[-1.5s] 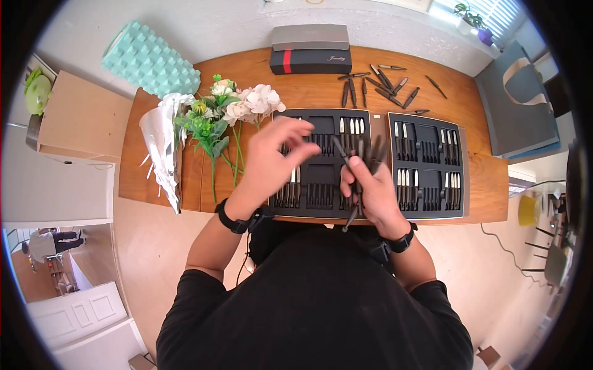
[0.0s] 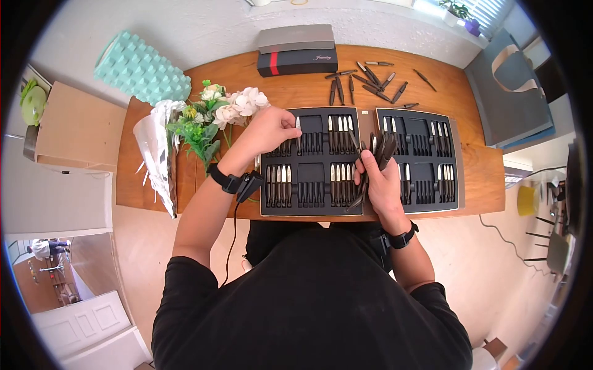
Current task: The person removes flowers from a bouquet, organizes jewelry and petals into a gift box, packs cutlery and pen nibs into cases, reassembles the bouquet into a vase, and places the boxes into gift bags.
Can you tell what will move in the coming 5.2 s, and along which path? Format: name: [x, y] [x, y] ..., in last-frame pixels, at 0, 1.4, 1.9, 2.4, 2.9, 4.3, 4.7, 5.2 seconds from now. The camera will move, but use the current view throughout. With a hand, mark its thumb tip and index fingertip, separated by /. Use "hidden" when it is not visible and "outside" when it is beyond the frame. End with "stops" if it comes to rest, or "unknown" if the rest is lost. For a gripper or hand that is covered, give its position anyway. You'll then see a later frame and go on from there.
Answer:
black and silver pen nib: hidden [342, 141] [300, 137] [303, 134] [303, 136] hidden hidden hidden
black and silver pen nib: hidden hidden hidden hidden hidden [348, 148] [304, 133] [307, 134]
left hand: [296, 134]/[292, 131] [328, 128]/[329, 126] [296, 122]/[297, 122] [306, 136]/[307, 118] [306, 140]/[306, 122] [337, 136]/[341, 136] [301, 118]/[299, 119] [307, 126]/[304, 119]

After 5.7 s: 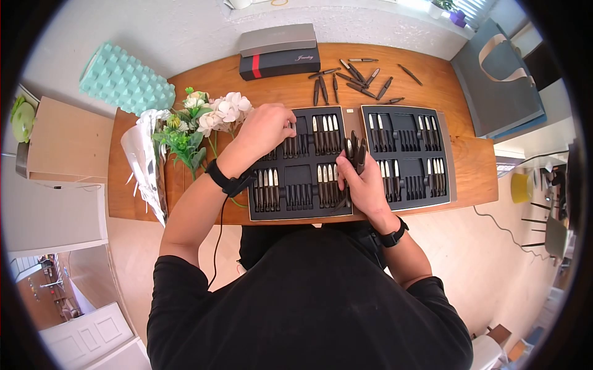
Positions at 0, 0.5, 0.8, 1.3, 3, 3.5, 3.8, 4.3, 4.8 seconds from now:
black and silver pen nib: hidden hidden hidden [347, 149] [300, 136] [299, 135] [299, 135] [300, 137] [301, 140]
black and silver pen nib: hidden hidden hidden hidden hidden hidden hidden [344, 151] [305, 124]
left hand: [291, 135]/[291, 121] [292, 149]/[291, 128] [292, 149]/[290, 128] [339, 148]/[339, 136] [300, 131]/[298, 122] [300, 149]/[296, 128] [300, 148]/[294, 132] [335, 152]/[333, 138] [300, 106]/[298, 107]

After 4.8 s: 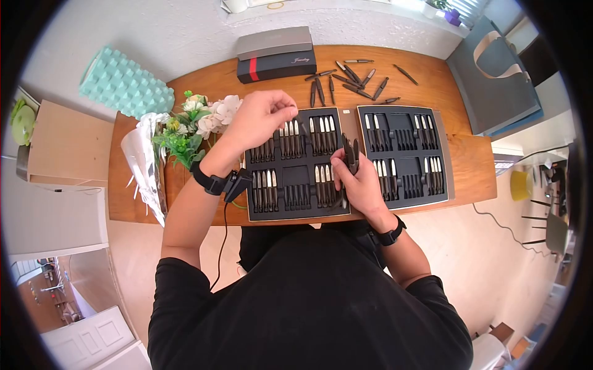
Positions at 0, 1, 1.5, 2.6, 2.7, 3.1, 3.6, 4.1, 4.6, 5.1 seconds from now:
black and silver pen nib: [301, 125] [302, 136] hidden [302, 140] stops
black and silver pen nib: hidden hidden hidden [310, 131] [312, 138] [331, 138] stops
left hand: [296, 108]/[295, 109] [298, 143]/[298, 125] [303, 141]/[303, 127] [303, 111]/[303, 113] [308, 121]/[306, 123] [327, 123]/[326, 124] [311, 126]/[314, 122] [315, 126]/[317, 121] [316, 131]/[316, 121] [314, 146]/[311, 124]

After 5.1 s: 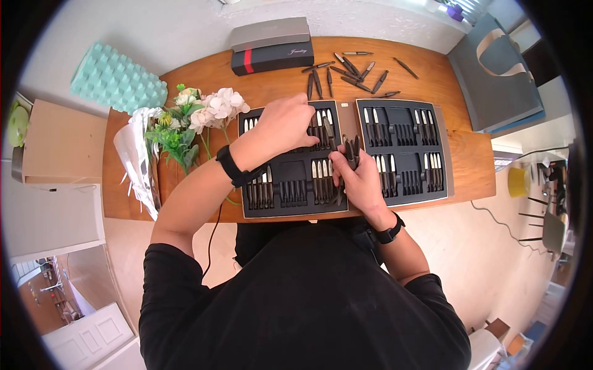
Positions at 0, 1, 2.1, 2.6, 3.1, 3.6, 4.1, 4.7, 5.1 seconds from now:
black and silver pen nib: [329, 131] [323, 144] [275, 184] stops
black and silver pen nib: hidden hidden hidden hidden [327, 185] [289, 173] [269, 192] [280, 184] [280, 183]
left hand: [311, 140]/[308, 117] [318, 138]/[322, 129] [279, 185]/[278, 162] [296, 196]/[292, 177] [335, 194]/[325, 189] [280, 172]/[284, 165] [269, 176]/[273, 174] [285, 182]/[284, 161] [286, 183]/[283, 166]

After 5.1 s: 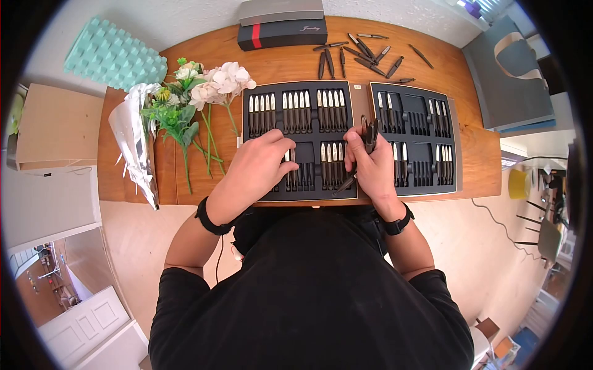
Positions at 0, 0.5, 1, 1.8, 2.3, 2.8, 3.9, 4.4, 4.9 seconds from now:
bunch of black pen nibs: [370, 138] [369, 138] [372, 137] [375, 137] [378, 137] [375, 137] [374, 136] [382, 137] [383, 136]
black and silver pen nib: hidden hidden hidden [349, 177] [307, 164] [296, 164] [299, 166] hidden hidden
black and silver pen nib: hidden hidden hidden hidden hidden hidden hidden [357, 165] [329, 156]
left hand: [293, 166]/[291, 148] [294, 167]/[292, 150] [286, 176]/[288, 156] [349, 193]/[343, 174] [306, 175]/[304, 168] [300, 178]/[299, 169] [300, 173]/[298, 153] [355, 178]/[346, 159] [320, 177]/[323, 159]
right hand: [347, 133]/[345, 138] [347, 133]/[345, 138] [350, 131]/[347, 136] [354, 130]/[349, 135] [357, 128]/[352, 137] [354, 130]/[350, 137] [352, 130]/[348, 137] [360, 131]/[352, 136] [362, 126]/[353, 134]

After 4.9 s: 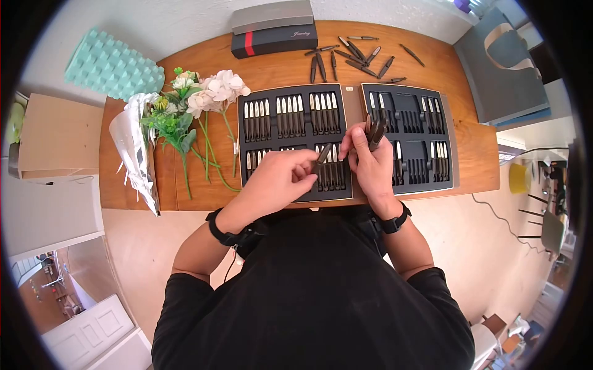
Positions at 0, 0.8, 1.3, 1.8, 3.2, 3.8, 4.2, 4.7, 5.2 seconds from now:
bunch of black pen nibs: [374, 135] [368, 136] [367, 135] [368, 135] [356, 141] [357, 141] [356, 141] [361, 141] [440, 73]
black and silver pen nib: [322, 157] [292, 170] [309, 163] [301, 169] [301, 172] [301, 172] [301, 172] [301, 172] hidden
black and silver pen nib: hidden hidden hidden hidden [305, 159] [305, 168] [307, 171] [307, 171] hidden
left hand: [315, 179]/[316, 161] [299, 184]/[298, 176] [301, 179]/[298, 166] [302, 166]/[300, 149] [296, 147]/[297, 143] [303, 167]/[302, 148] [303, 171]/[303, 155] [342, 79]/[318, 73] [357, 75]/[351, 50]
right hand: [354, 126]/[346, 134] [348, 129]/[342, 136] [347, 129]/[341, 136] [347, 130]/[343, 136] [336, 136]/[333, 150] [337, 136]/[334, 150] [336, 137]/[334, 149] [343, 138]/[341, 143] [433, 71]/[435, 74]

